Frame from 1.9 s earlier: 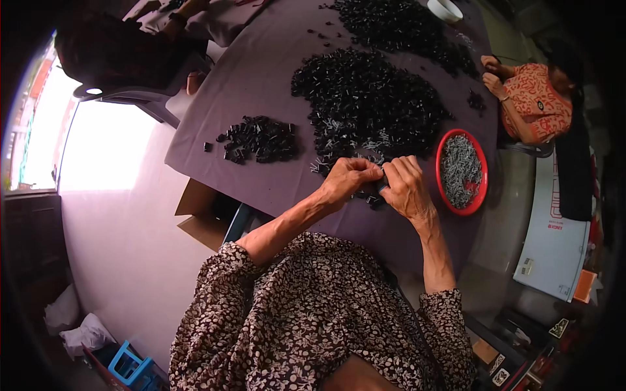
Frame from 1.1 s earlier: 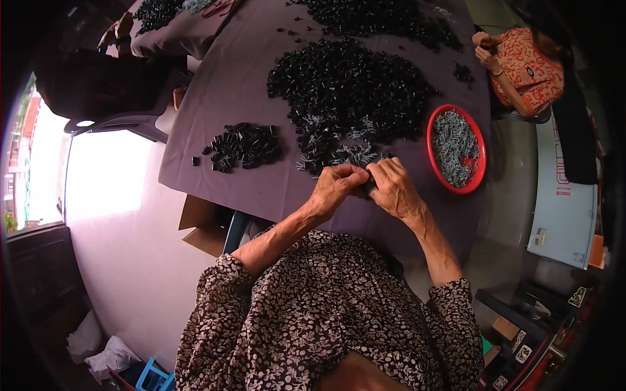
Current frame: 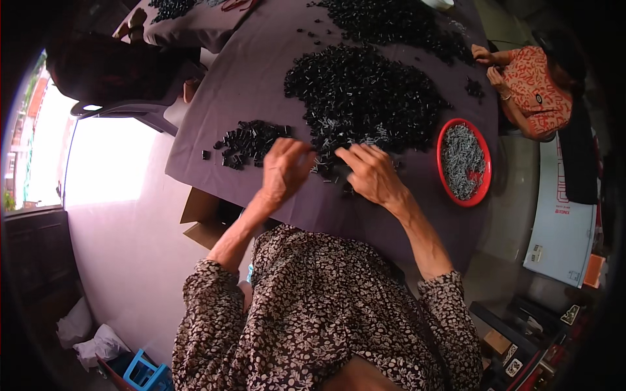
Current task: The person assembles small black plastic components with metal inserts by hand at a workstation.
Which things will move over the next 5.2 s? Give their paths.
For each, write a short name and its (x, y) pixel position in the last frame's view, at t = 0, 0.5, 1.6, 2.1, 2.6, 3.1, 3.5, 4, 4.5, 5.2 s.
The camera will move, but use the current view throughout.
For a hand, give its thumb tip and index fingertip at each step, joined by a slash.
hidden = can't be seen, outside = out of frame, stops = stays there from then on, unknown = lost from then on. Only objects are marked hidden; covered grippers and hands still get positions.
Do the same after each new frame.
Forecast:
small black plastic component: hidden hidden hidden hidden hidden hidden hidden hidden (373, 176) (376, 155)
left hand: (313, 157)/(311, 150) (283, 149)/(282, 141) (340, 196)/(351, 185) (360, 203)/(369, 194) (364, 198)/(371, 191) (362, 226)/(372, 219) (361, 218)/(370, 211) (376, 208)/(378, 198) (368, 174)/(372, 176) (367, 150)/(376, 152)
right hand: (352, 167)/(340, 149) (313, 126)/(316, 126) (410, 171)/(405, 160) (397, 160)/(390, 151) (403, 162)/(401, 152) (402, 187)/(398, 178) (395, 188)/(390, 181) (395, 191)/(397, 184) (403, 164)/(399, 159) (396, 163)/(388, 151)

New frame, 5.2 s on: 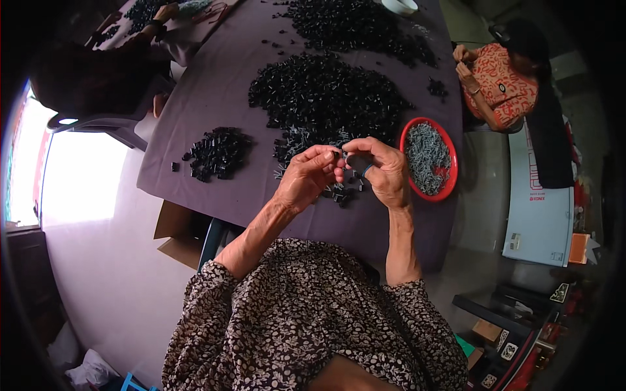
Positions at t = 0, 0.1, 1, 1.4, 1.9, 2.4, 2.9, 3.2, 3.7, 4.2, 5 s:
small black plastic component: (336, 155) (337, 155) (341, 162) (344, 165) (344, 167) (343, 168) (336, 155) (339, 157) (352, 160) stops
left hand: (327, 151)/(337, 153) (328, 151)/(338, 152) (335, 160)/(339, 164) (340, 168)/(342, 168) (339, 168)/(343, 163) (338, 169)/(341, 166) (333, 156)/(336, 153) (335, 158)/(337, 155) (348, 161)/(351, 159) stops
right hand: (357, 162)/(348, 151) (354, 161)/(346, 145) (359, 165)/(349, 145) (364, 168)/(349, 155) (366, 174)/(351, 148) (360, 171)/(346, 150) (382, 167)/(373, 156) (368, 171)/(361, 163) (379, 173)/(372, 156) (381, 173)/(368, 154) (374, 169)/(353, 152)

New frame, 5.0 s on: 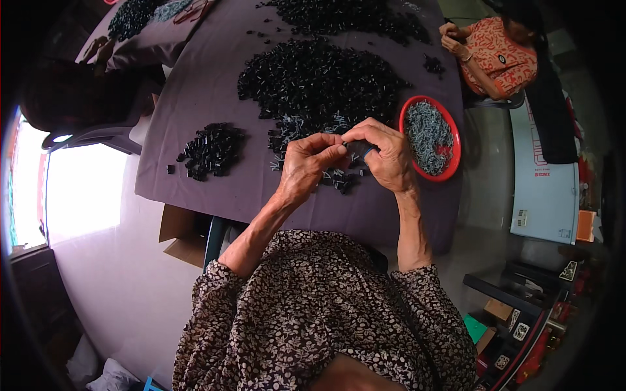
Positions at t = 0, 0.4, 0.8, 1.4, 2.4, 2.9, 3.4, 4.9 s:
left hand: (344, 146)/(346, 145) (338, 139)/(342, 141) (343, 149)/(345, 153) (330, 175)/(332, 179) (329, 186)/(329, 190) (211, 145)/(208, 141) (230, 149)/(228, 140) (331, 143)/(342, 141)
right hand: (373, 152)/(349, 137) (353, 153)/(349, 135) (355, 161)/(349, 146) (338, 187)/(343, 179) (335, 198)/(337, 189) (368, 145)/(363, 140) (377, 150)/(372, 140) (370, 161)/(365, 151)

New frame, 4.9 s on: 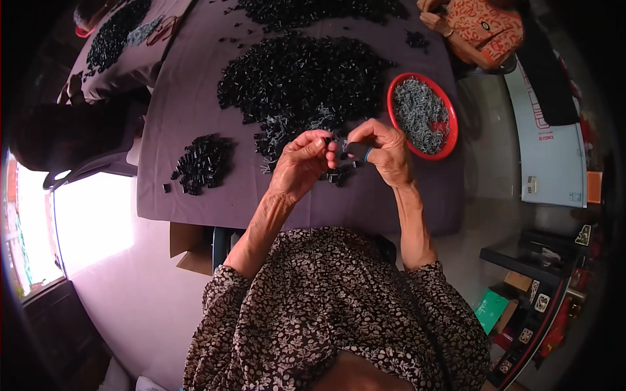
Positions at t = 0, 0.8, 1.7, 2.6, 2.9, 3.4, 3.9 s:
small black plastic component: (327, 141) (331, 145) (330, 139) (327, 129) (334, 122) (348, 123) (345, 123)
small black plastic cap: hidden hidden hidden (332, 128) (357, 102) (362, 106) (350, 113)
left hand: (318, 139)/(329, 134) (325, 142)/(330, 140) (328, 139)/(329, 136) (326, 133)/(329, 127) (330, 126)/(333, 118) (345, 127)/(347, 123) (342, 128)/(344, 122)
right hand: (362, 151)/(355, 142) (349, 150)/(337, 129) (375, 146)/(366, 136) (357, 135)/(340, 117) (362, 108)/(355, 98) (378, 110)/(364, 98) (367, 120)/(354, 106)

